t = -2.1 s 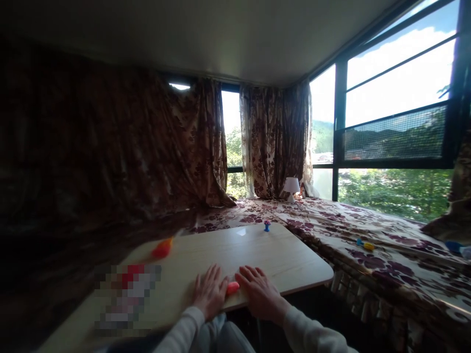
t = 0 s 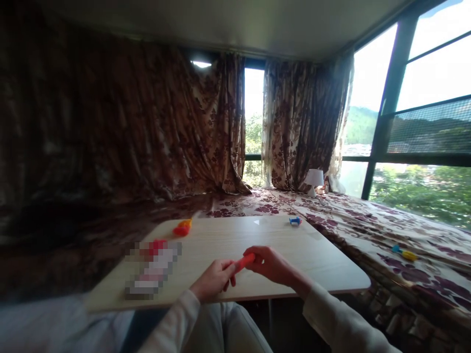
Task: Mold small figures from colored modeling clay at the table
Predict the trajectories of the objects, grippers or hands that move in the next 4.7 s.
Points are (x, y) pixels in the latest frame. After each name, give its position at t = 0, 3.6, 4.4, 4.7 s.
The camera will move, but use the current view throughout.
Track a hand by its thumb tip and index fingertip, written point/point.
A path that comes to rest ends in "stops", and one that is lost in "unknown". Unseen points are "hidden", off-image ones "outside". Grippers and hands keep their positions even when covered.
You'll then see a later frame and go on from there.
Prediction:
left hand: (240, 261)/(241, 274) (239, 274)/(239, 266) (230, 262)/(234, 253) (231, 260)/(235, 256)
right hand: (248, 265)/(243, 259) (255, 257)/(250, 249) (240, 264)/(230, 257) (239, 257)/(234, 251)

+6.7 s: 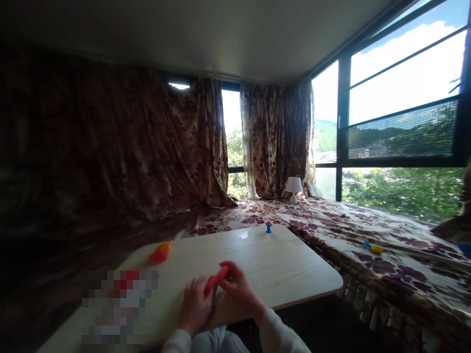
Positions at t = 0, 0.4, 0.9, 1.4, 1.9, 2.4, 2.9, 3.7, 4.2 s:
pink modeling clay roll: (216, 278) (216, 282) (210, 285) (211, 284) (210, 281) (209, 282) (200, 280) (201, 283) (181, 289)
small piece of pink modeling clay: hidden hidden hidden hidden hidden (227, 278) (233, 270) (236, 270) (238, 273)
left hand: (214, 281)/(218, 279) (210, 280)/(216, 286) (215, 282)/(216, 279) (215, 282)/(217, 280) (210, 280)/(212, 277) (212, 281)/(215, 278) (206, 276)/(206, 274) (206, 277)/(208, 282) (207, 271)/(208, 263)
right hand: (221, 281)/(220, 265) (218, 287)/(212, 276) (222, 273)/(219, 277) (221, 280)/(216, 277) (225, 270)/(221, 267) (221, 282)/(217, 282) (224, 268)/(226, 270) (227, 268)/(227, 278) (225, 267)/(227, 278)

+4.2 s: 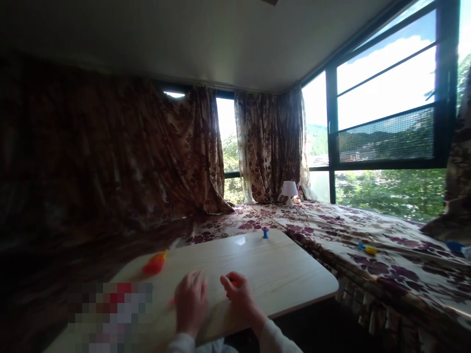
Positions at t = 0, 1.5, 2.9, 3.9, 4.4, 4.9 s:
left hand: (204, 282)/(204, 273) (214, 319)/(216, 293) (214, 310)/(218, 292) (224, 337)/(218, 293) (225, 335)/(218, 292) (225, 339)/(218, 292)
right hand: (222, 278)/(224, 289) (229, 290)/(224, 287) (232, 290)/(227, 279) (235, 285)/(233, 275) (228, 295)/(226, 284) (247, 303)/(243, 287)

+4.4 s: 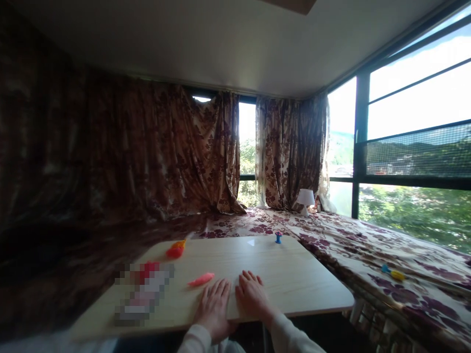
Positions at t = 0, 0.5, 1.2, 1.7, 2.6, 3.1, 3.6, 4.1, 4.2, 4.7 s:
right hand: (240, 288)/(238, 278) (258, 299)/(254, 284) (260, 296)/(255, 283) (238, 284)/(240, 273) (249, 279)/(245, 276) (251, 297)/(245, 289) (256, 281)/(251, 276) (242, 282)/(238, 281) (241, 276)/(239, 275) (251, 296)/(246, 282)

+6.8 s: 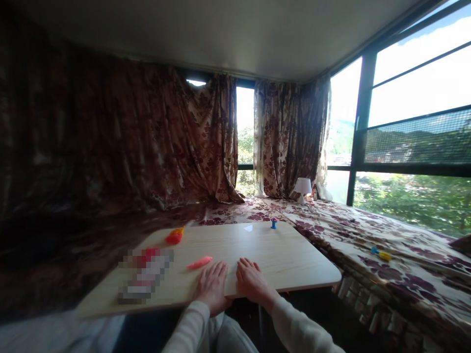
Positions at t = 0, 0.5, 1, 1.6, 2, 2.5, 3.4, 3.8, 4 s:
right hand: (238, 272)/(235, 264) (252, 260)/(248, 258) (237, 274)/(234, 266) (250, 265)/(245, 259) (240, 280)/(234, 268) (244, 256)/(241, 253) (242, 258)/(239, 255) (246, 279)/(242, 268) (236, 268)/(234, 264)

